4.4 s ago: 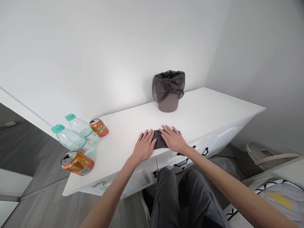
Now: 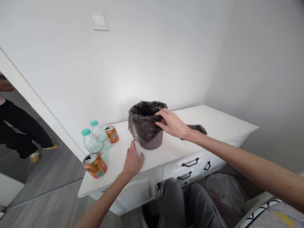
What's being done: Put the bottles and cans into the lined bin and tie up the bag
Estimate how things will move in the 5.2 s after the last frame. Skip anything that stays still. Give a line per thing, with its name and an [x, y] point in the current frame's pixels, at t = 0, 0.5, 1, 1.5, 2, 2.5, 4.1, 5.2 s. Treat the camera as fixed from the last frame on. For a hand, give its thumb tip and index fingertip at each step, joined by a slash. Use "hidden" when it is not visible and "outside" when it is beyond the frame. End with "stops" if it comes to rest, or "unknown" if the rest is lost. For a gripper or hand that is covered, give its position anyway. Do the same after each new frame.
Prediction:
clear bottle with teal cap: [100, 134] [100, 134] [100, 134] [103, 132] [105, 99] [152, 99] [162, 98] hidden
clear bottle with teal cap: [93, 144] [93, 144] [93, 144] [93, 144] [93, 144] [93, 144] [139, 89] hidden
right hand: [158, 122]/[154, 118] [173, 136]/[171, 135] stops

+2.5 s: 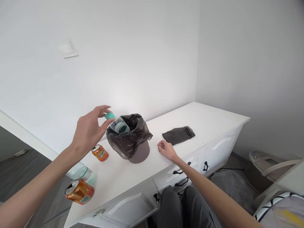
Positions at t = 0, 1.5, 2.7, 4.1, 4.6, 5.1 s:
clear bottle with teal cap: [118, 124] [111, 133] hidden hidden hidden hidden
clear bottle with teal cap: [80, 172] [93, 124] hidden hidden hidden hidden
orange soda can: [100, 153] [100, 153] [101, 156] [131, 131] stops
orange soda can: [80, 191] [80, 191] [80, 191] [78, 179] [120, 121] [121, 125]
left hand: [114, 116]/[110, 107] [75, 124]/[67, 111] [100, 152]/[97, 145] [81, 185]/[75, 172] [120, 125]/[113, 113] [122, 128]/[121, 119]

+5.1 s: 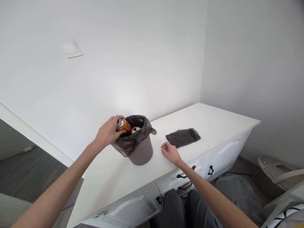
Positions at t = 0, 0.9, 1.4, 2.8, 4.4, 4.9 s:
translucent black bin liner: [134, 135] [134, 135] [134, 135] [131, 137] [126, 120] [127, 120]
orange soda can: [124, 125] [125, 132] [125, 132] [125, 132] hidden hidden
left hand: [125, 129]/[124, 119] [114, 180]/[108, 173] [115, 181]/[109, 173] [101, 135]/[108, 141] [99, 113]/[102, 114] [117, 112]/[114, 114]
right hand: [163, 149]/[162, 149] [163, 151]/[162, 150] [163, 151]/[162, 151] [145, 121]/[148, 124] [141, 104]/[141, 101] unknown

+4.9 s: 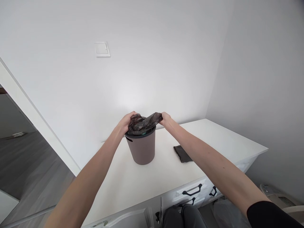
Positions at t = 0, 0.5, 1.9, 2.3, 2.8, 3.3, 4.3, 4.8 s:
translucent black bin liner: [143, 124] [139, 118] [136, 171] [140, 175] [141, 187] [144, 202] outside outside
left hand: [138, 114]/[135, 116] [120, 98]/[112, 102] [45, 171]/[29, 179] [65, 180]/[55, 176] [65, 188]/[59, 184] [72, 202]/[80, 186] [145, 190]/[148, 200] outside/[154, 181]

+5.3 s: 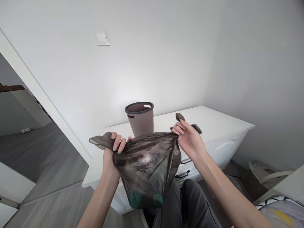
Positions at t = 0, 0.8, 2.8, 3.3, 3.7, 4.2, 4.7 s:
translucent black bin liner: [147, 168] [165, 178] [152, 171] [150, 175] [156, 172] [151, 169] [153, 164]
left hand: [119, 135]/[115, 137] [166, 143]/[159, 134] [139, 155]/[136, 142] [156, 150]/[138, 131] [151, 149]/[147, 139] [145, 143]/[150, 146] [146, 140]/[153, 141]
right hand: [179, 119]/[185, 126] [171, 126]/[162, 124] [131, 135]/[134, 145] [137, 130]/[133, 138] [145, 129]/[142, 134] [147, 132]/[152, 151] [163, 148]/[149, 143]

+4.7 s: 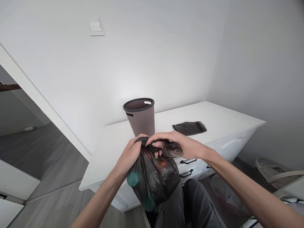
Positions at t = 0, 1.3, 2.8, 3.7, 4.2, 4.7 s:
translucent black bin liner: [154, 173] [162, 165] [148, 189] [175, 112] [175, 114] [177, 111]
left hand: [145, 143]/[154, 143] [154, 123]/[157, 131] [144, 148]/[144, 154] [137, 146]/[140, 155] [138, 147]/[139, 156] [141, 145]/[140, 154]
right hand: [165, 154]/[149, 147] [160, 126]/[157, 130] [158, 173]/[152, 167] [183, 104]/[181, 104] [176, 109]/[177, 108] [182, 118]/[184, 109]

